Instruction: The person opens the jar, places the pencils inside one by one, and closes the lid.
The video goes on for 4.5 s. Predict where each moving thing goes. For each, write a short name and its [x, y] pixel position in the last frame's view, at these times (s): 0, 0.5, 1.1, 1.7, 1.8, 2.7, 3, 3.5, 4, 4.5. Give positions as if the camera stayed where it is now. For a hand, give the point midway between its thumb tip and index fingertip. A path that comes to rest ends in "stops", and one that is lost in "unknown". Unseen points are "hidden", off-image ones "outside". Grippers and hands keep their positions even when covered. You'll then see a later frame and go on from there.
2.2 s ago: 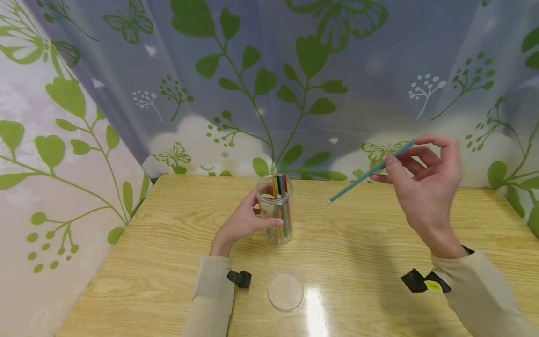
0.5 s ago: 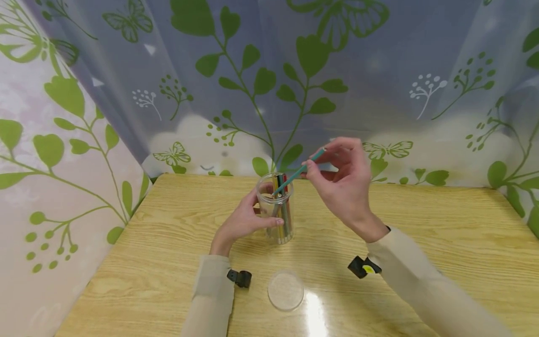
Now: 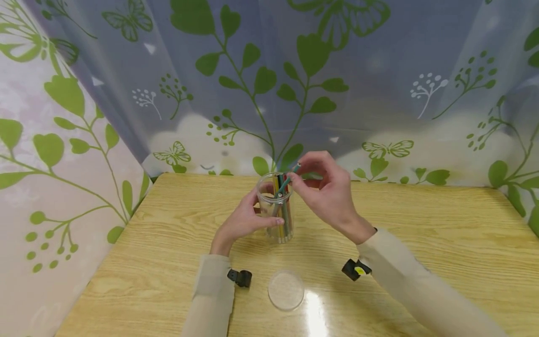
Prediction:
teal pencil: [284, 186] [277, 200] [275, 207] stops
right hand: [294, 171] [287, 180] [282, 188] [283, 194] [284, 193] [282, 191] [285, 193] [291, 188] [316, 217] [308, 260]

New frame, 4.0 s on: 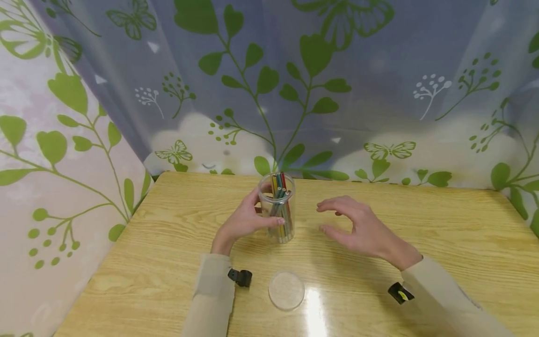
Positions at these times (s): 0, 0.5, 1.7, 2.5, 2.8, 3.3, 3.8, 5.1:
round clear plastic lid: [286, 290] [286, 290] [299, 286] [334, 243] [338, 222] [324, 192] [305, 180] [280, 184]
right hand: [317, 217] [309, 260] [301, 284] [336, 245] [340, 227] [327, 200] [311, 188] [286, 191]

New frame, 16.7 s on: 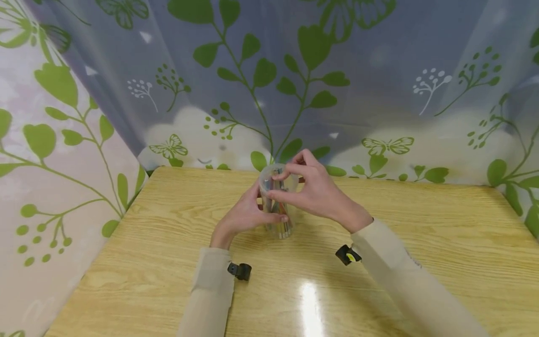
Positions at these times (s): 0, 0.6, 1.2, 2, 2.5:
right hand: [274, 190] [279, 179] [273, 187] [284, 173] [285, 183]

